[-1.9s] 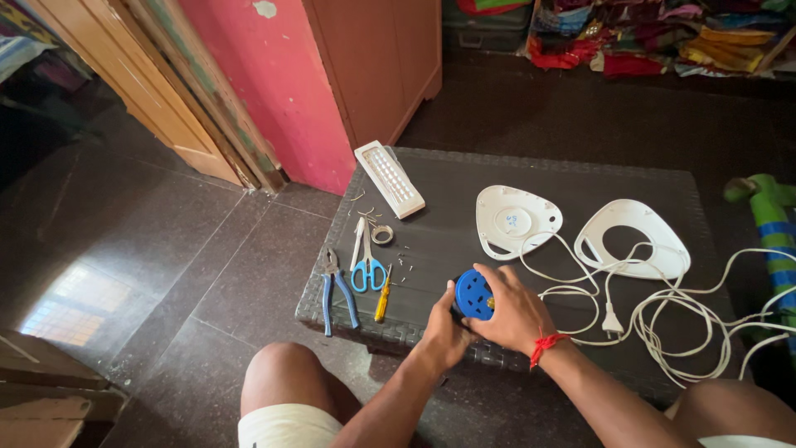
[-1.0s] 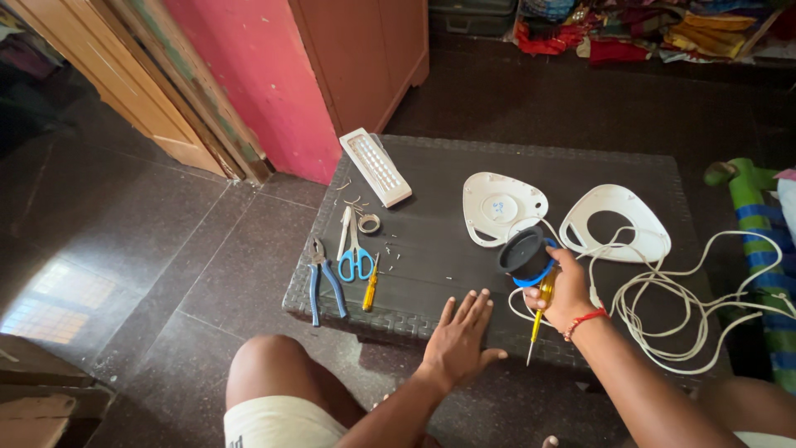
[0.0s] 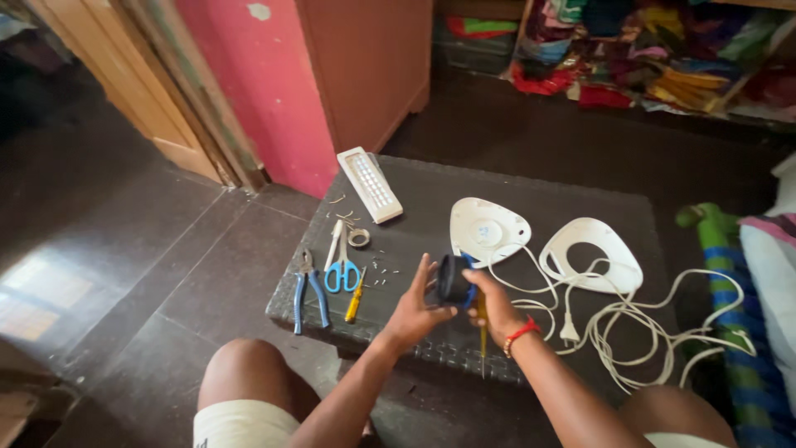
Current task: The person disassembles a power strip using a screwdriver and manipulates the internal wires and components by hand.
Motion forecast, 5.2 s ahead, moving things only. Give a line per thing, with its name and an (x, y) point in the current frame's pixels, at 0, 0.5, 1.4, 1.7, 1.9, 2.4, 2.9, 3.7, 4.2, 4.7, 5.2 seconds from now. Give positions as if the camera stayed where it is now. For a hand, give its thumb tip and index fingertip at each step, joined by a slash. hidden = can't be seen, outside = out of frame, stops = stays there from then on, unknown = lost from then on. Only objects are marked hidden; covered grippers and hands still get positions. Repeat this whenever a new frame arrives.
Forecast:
blue round socket plate: (469, 281) (431, 276) (432, 305) (452, 295) (465, 283) (500, 296) (502, 304) (492, 364) (515, 324) (507, 339) (504, 336)
black round plastic cover: (450, 280) (417, 278) (416, 304) (439, 293) (452, 281) (486, 293) (486, 303) (468, 349) (429, 295) (441, 292) (431, 289)
yellow-handled screwdriver: (481, 319) (472, 327) (497, 297) stops
left hand: (454, 311)/(423, 254) (438, 292)/(416, 256) (439, 317)/(405, 293) (427, 292)/(439, 293) (436, 319)/(417, 287) (425, 304)/(398, 262) (432, 309)/(407, 263) (475, 352)/(466, 326) (412, 276)/(441, 292) (419, 288)/(428, 292) (425, 300)/(418, 264)
right hand: (468, 272)/(462, 278) (448, 281)/(437, 259) (459, 335)/(441, 268) (435, 323)/(435, 261) (443, 307)/(453, 250) (475, 319)/(487, 263) (475, 327)/(500, 262) (458, 394)/(472, 310) (477, 347)/(507, 290) (512, 333)/(504, 325) (511, 331)/(504, 319)

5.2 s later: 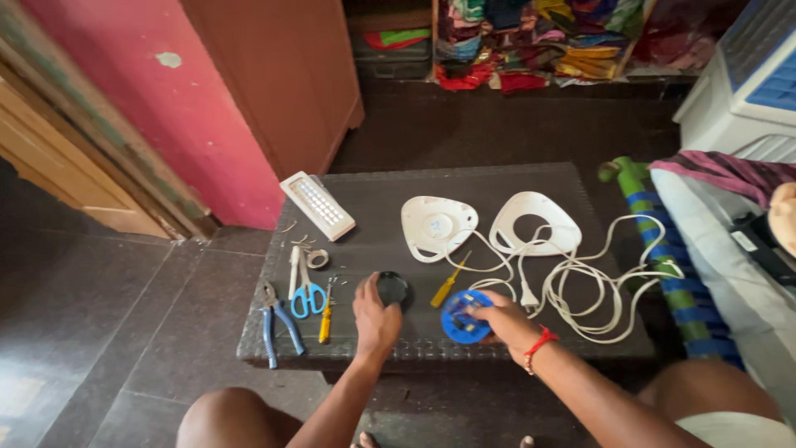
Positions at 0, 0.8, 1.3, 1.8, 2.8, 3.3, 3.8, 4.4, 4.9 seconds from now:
blue round socket plate: (466, 316) (458, 341) (513, 346) (505, 330) (506, 335) (506, 335) (510, 335) (475, 334) (466, 332)
white power cord with plug: (585, 291) (580, 287) (534, 283) (535, 281) (539, 292) (531, 287) (543, 288) (537, 289) (518, 281)
left hand: (388, 304)/(373, 272) (457, 332)/(452, 325) (510, 336)/(510, 328) (502, 325)/(491, 294) (484, 340)/(492, 330) (509, 319)/(496, 287) (511, 329)/(509, 306) (477, 381)/(492, 343) (456, 372)/(458, 324)
right hand: (471, 310)/(463, 300) (581, 309)/(622, 289) (539, 322)/(533, 299) (578, 341)/(580, 332) (524, 298)/(528, 295) (543, 303)/(534, 293) (562, 312)/(568, 292) (516, 315)/(514, 310) (493, 307)/(498, 307)

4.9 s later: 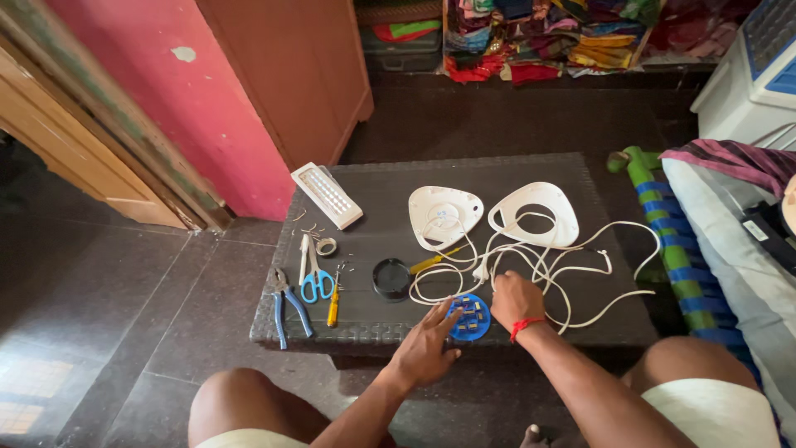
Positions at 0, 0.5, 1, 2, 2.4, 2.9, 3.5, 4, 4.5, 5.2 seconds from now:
blue round socket plate: (468, 317) (468, 317) (481, 314) (493, 309) (477, 318) (479, 308) (491, 298) (461, 313) (476, 320) (476, 320)
white power cord with plug: (520, 268) (521, 271) (533, 276) (535, 282) (525, 281) (519, 278) (526, 277) (522, 279) (521, 281) (528, 282)
left hand: (456, 354)/(459, 308) (455, 344)/(450, 300) (484, 323)/(465, 292) (486, 314)/(474, 295) (474, 323)/(463, 299) (479, 306)/(466, 282) (483, 298)/(476, 281) (462, 316)/(440, 284) (497, 316)/(484, 280) (497, 301)/(490, 304)
right hand: (495, 294)/(500, 294) (502, 298)/(501, 304) (524, 296)/(516, 295) (542, 285)/(531, 288) (506, 310)/(510, 319) (508, 312)/(515, 313) (516, 305)/(509, 289) (518, 302)/(514, 298) (515, 306)/(516, 300) (522, 302)/(519, 296)

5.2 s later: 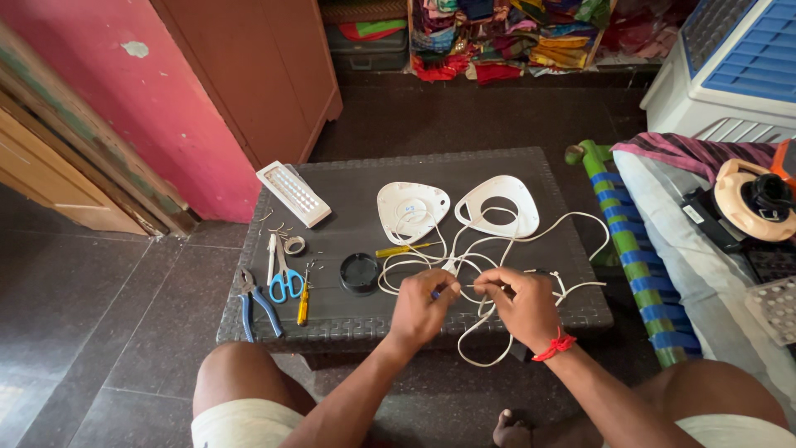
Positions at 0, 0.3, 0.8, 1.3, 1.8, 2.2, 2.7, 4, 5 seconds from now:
left hand: (457, 286)/(451, 290) (451, 285)/(448, 296) (452, 293)/(460, 274) (455, 287)/(457, 290) (441, 277)/(443, 283) (417, 266)/(418, 272) (406, 257)/(412, 262) (464, 287)/(461, 278) (440, 274)/(450, 279)
right hand: (480, 285)/(477, 280) (477, 285)/(477, 280) (475, 282)/(476, 278) (473, 286)/(474, 281) (484, 324)/(501, 330) (493, 333)/(504, 305) (563, 247)/(572, 222) (472, 290)/(468, 287) (474, 291)/(473, 289)

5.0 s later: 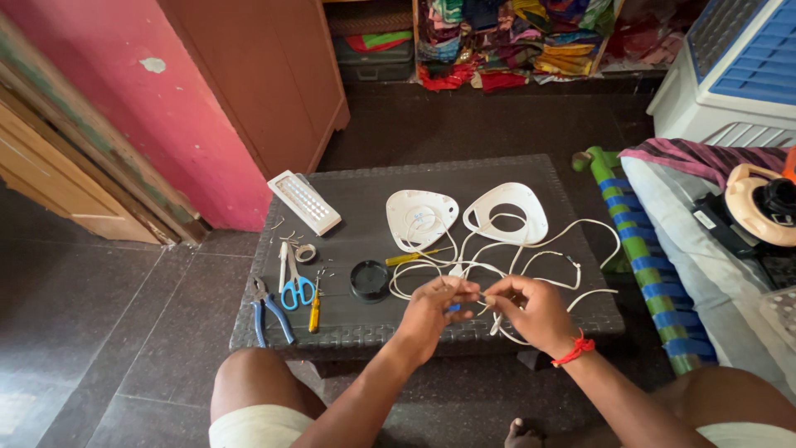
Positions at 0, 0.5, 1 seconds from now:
white power cord with plug: (506, 270) (508, 271) (534, 282)
left hand: (454, 284)/(464, 289) (479, 293)/(478, 289) (511, 294)/(513, 303)
right hand: (488, 301)/(487, 298) (492, 299)/(492, 297) (540, 306)/(537, 293)

